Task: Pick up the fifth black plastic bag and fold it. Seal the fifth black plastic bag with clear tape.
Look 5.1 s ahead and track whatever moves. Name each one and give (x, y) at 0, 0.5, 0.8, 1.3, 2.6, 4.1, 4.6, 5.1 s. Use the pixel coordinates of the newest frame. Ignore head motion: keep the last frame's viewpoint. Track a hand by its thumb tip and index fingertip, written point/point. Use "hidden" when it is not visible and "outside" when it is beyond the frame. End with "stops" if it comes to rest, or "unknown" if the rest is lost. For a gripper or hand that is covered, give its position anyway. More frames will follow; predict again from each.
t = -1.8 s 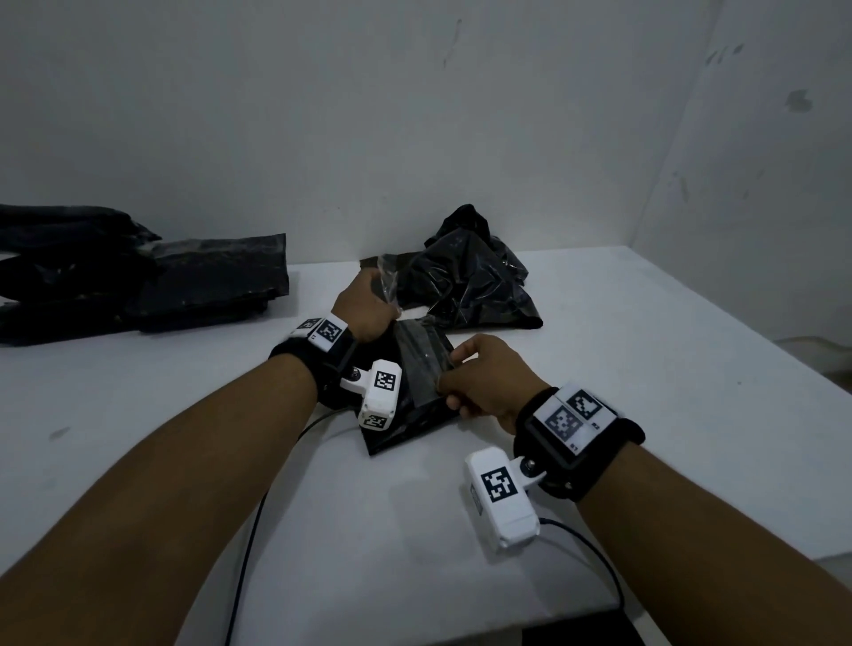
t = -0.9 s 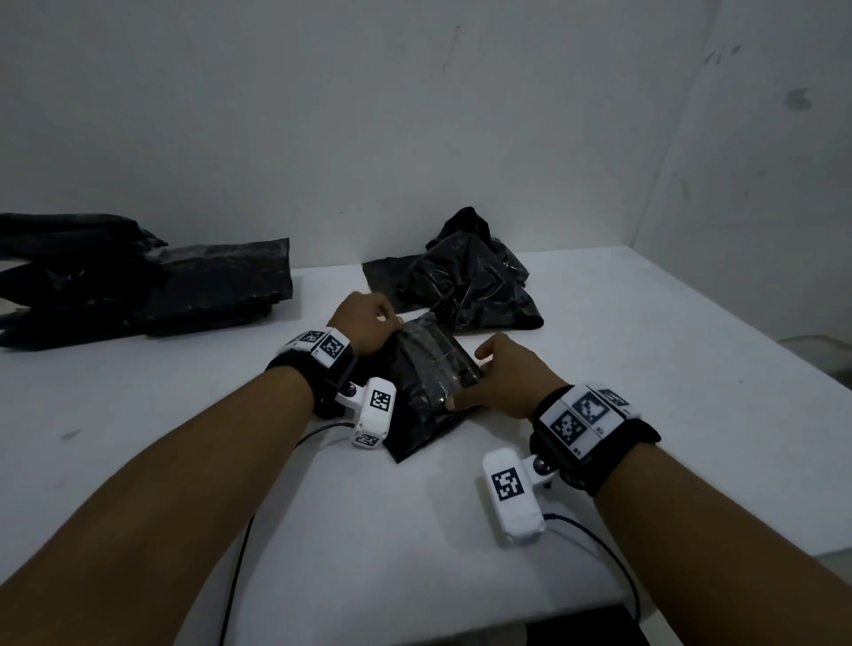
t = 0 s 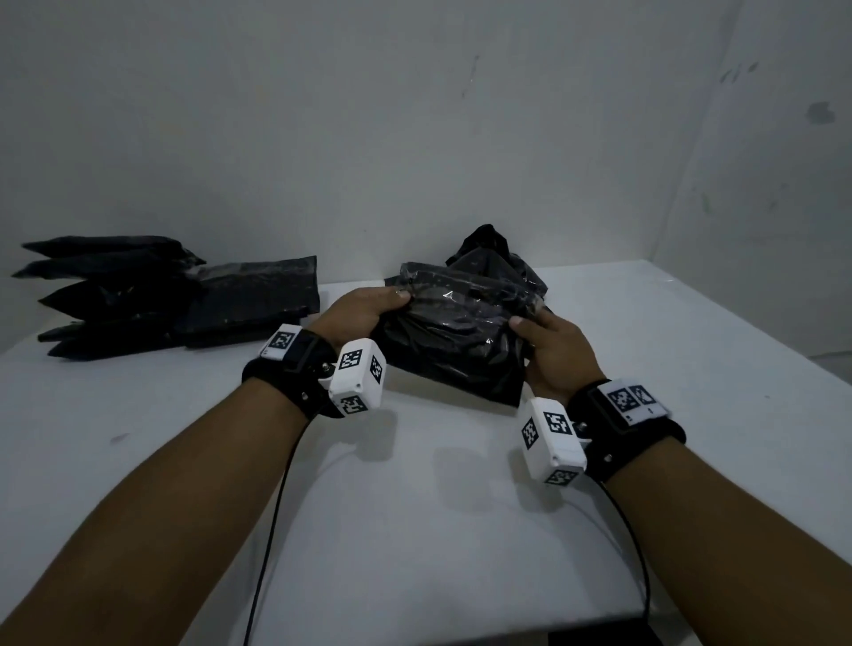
taped black plastic package: (457, 330) (442, 345) (438, 351) (431, 347) (222, 284) (227, 304) stops
black plastic bag: (499, 270) (499, 270) (499, 270) (499, 270) (499, 270) (454, 279) (478, 294) (467, 277)
left hand: (407, 300)/(418, 307) (415, 318)/(423, 325) (407, 320)/(420, 322) (405, 323)/(417, 320) (258, 277)/(269, 285) (346, 344)/(341, 326) (417, 378)/(398, 337) (442, 320)/(418, 287)
right hand: (509, 322)/(498, 310) (477, 305)/(476, 307) (480, 301)/(480, 313) (472, 293)/(469, 302) (328, 252)/(325, 271) (436, 281)/(446, 290) (504, 305)/(528, 304) (502, 273)/(502, 268)

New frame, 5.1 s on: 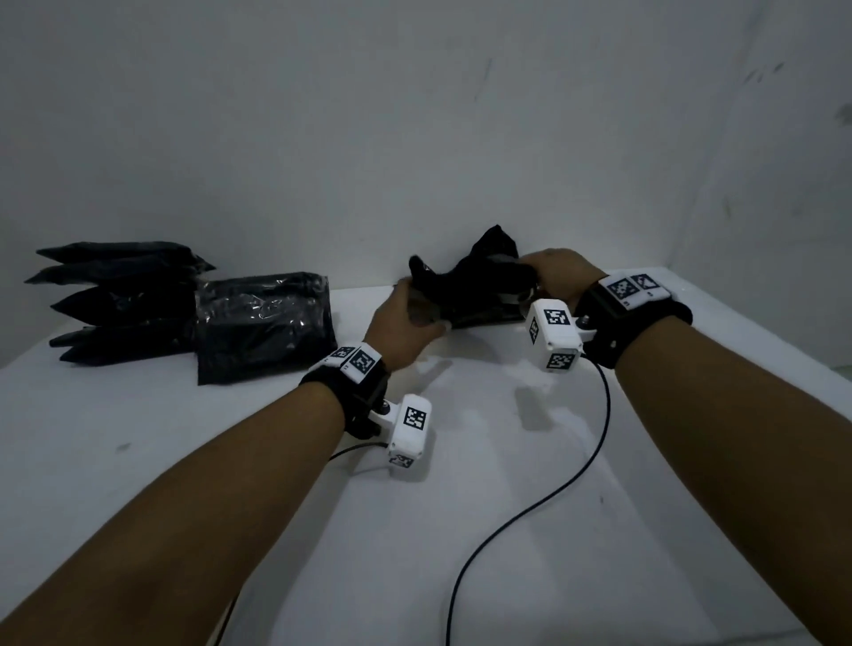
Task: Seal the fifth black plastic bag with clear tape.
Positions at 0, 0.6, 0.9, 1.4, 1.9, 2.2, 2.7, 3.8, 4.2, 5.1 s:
black plastic bag: (477, 289) (447, 274) (439, 290) (420, 279) (437, 291) (439, 295) (425, 302) (400, 251) (387, 288) (416, 311)
left hand: (451, 330)/(427, 295) (419, 238)/(415, 237) (428, 233)/(418, 230) (403, 336)/(377, 256) (424, 377)/(420, 332) (408, 364)/(409, 334) (409, 359)/(411, 330) (399, 302)/(394, 281) (360, 151)/(345, 195) (428, 174)/(422, 177)
right hand: (513, 282)/(513, 276) (486, 237)/(490, 252) (436, 211)/(431, 202) (417, 164)/(427, 187) (427, 174)/(444, 196) (442, 153)/(442, 158) (398, 212)/(390, 174) (448, 336)/(454, 302) (457, 345)/(468, 313) (449, 303)/(448, 282)

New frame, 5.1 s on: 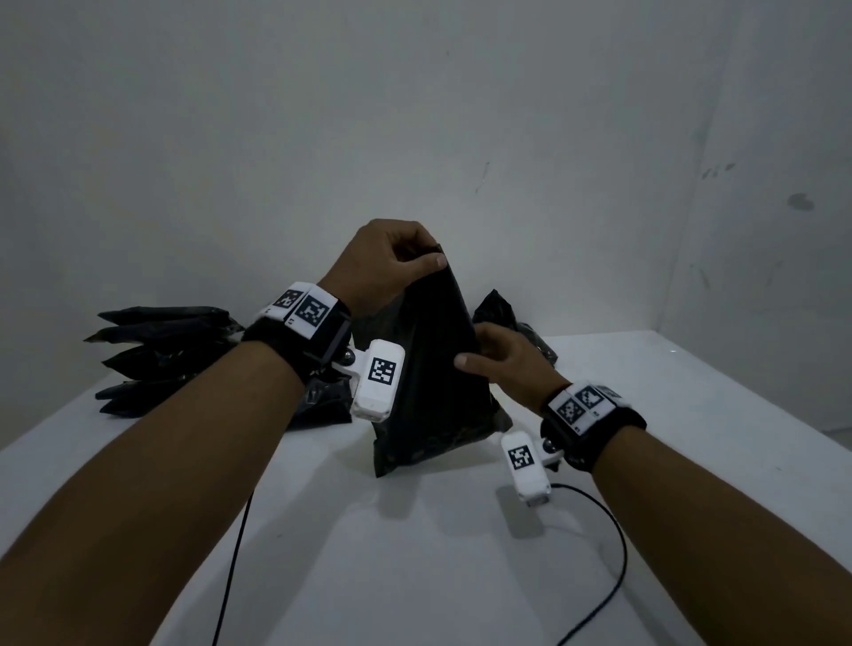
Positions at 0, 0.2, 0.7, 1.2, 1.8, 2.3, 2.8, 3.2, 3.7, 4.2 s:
black plastic bag: (433, 366) (433, 372) (433, 376) (440, 356) (464, 367) (476, 364) (463, 364) (455, 366) (449, 366) (435, 344)
left hand: (441, 257)/(436, 260) (444, 241)/(432, 240) (389, 362)/(387, 348) (384, 309)/(388, 306) (416, 359)/(409, 330) (435, 415)/(439, 389) (420, 445)/(425, 404) (374, 425)/(374, 427) (412, 412)/(414, 381) (392, 372)/(401, 366)
right hand: (457, 360)/(456, 343) (459, 352)/(469, 347) (471, 361)/(475, 344) (493, 310)/(487, 298) (507, 292)/(496, 294) (499, 265)/(505, 263) (436, 271)/(438, 272) (439, 273)/(442, 275) (424, 277)/(427, 277) (524, 282)/(512, 297)

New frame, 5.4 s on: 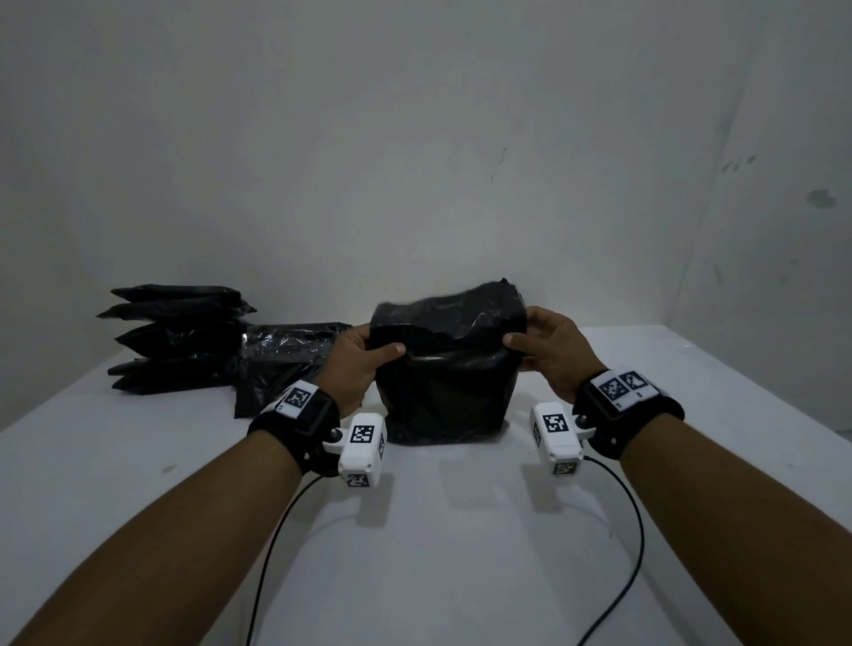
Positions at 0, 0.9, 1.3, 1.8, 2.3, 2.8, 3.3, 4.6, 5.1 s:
black plastic bag: (447, 365) (450, 390) (448, 391) (459, 378) (484, 414) (504, 359) (547, 372) (654, 360) (672, 360)
left hand: (400, 350)/(405, 339) (385, 343)/(407, 344) (390, 346)/(399, 349) (393, 334)/(402, 330) (468, 412)/(497, 328) (485, 368)/(478, 296) (539, 395)/(529, 315) (646, 389)/(618, 319) (667, 383)/(638, 321)
right hand: (504, 340)/(506, 326) (505, 347)/(507, 339) (505, 348)/(510, 327) (505, 333)/(502, 327) (500, 332)/(503, 333) (540, 360)/(532, 365) (577, 369)/(569, 364) (786, 387)/(801, 391) (742, 384)/(737, 378)

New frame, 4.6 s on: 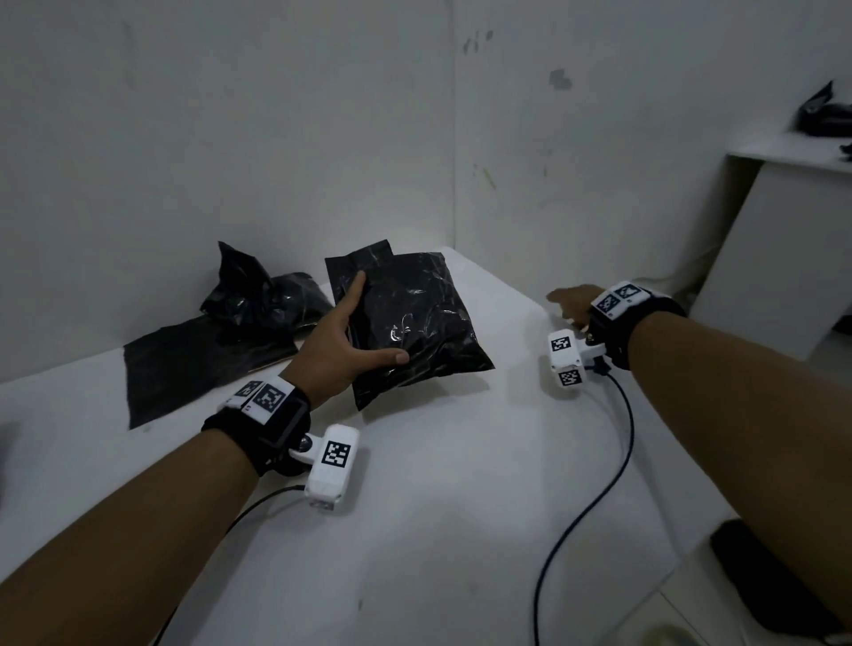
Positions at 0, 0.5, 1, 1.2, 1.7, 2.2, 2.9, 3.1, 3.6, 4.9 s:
black plastic bag: (410, 317) (440, 299) (442, 293) (443, 294) (432, 298) (430, 294) (437, 296) (439, 294) (427, 299) (261, 491)
left hand: (404, 359)/(364, 273) (434, 337)/(397, 263) (436, 331)/(402, 261) (437, 331)/(403, 260) (428, 336)/(392, 264) (429, 336)/(392, 260) (432, 334)/(398, 259) (433, 333)/(400, 258) (422, 341)/(389, 265) (273, 528)/(240, 414)
right hand: (547, 298)/(558, 301) (516, 300)/(513, 292) unknown

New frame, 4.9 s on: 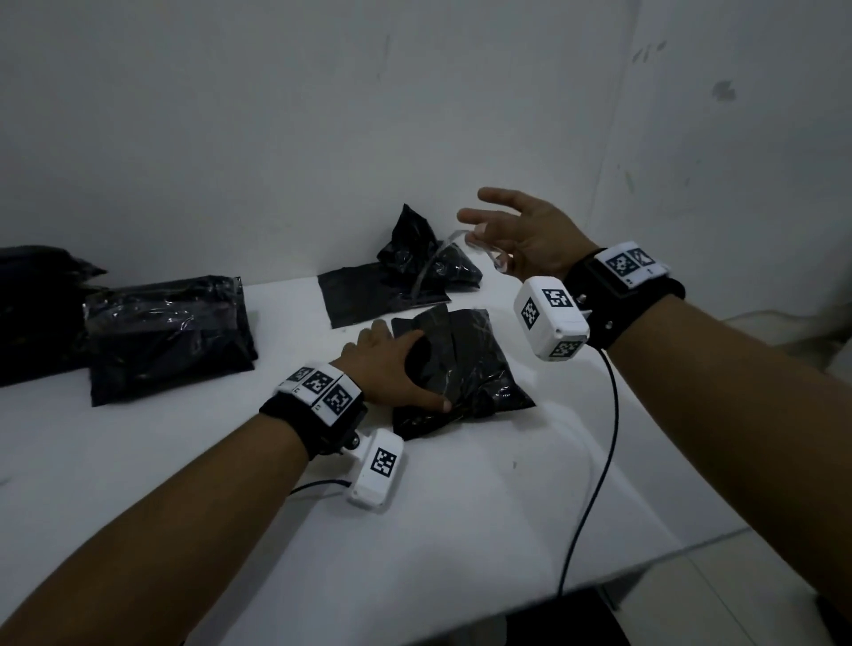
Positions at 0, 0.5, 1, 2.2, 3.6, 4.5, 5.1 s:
clear tape strip: (453, 241) (442, 268) (436, 271) (448, 263) (464, 314) (457, 339) (458, 349)
left hand: (447, 407)/(420, 329) (410, 269)/(451, 314) (408, 241)/(430, 250) (403, 235)/(429, 242) (441, 271)/(451, 290) (435, 289)/(449, 299) (432, 295)/(435, 289)
right hand: (479, 228)/(481, 197) (461, 282)/(458, 241) (469, 277)/(460, 275) (514, 248)/(516, 242) (478, 342)/(475, 349) (468, 380)/(471, 400) (476, 393)/(480, 407)

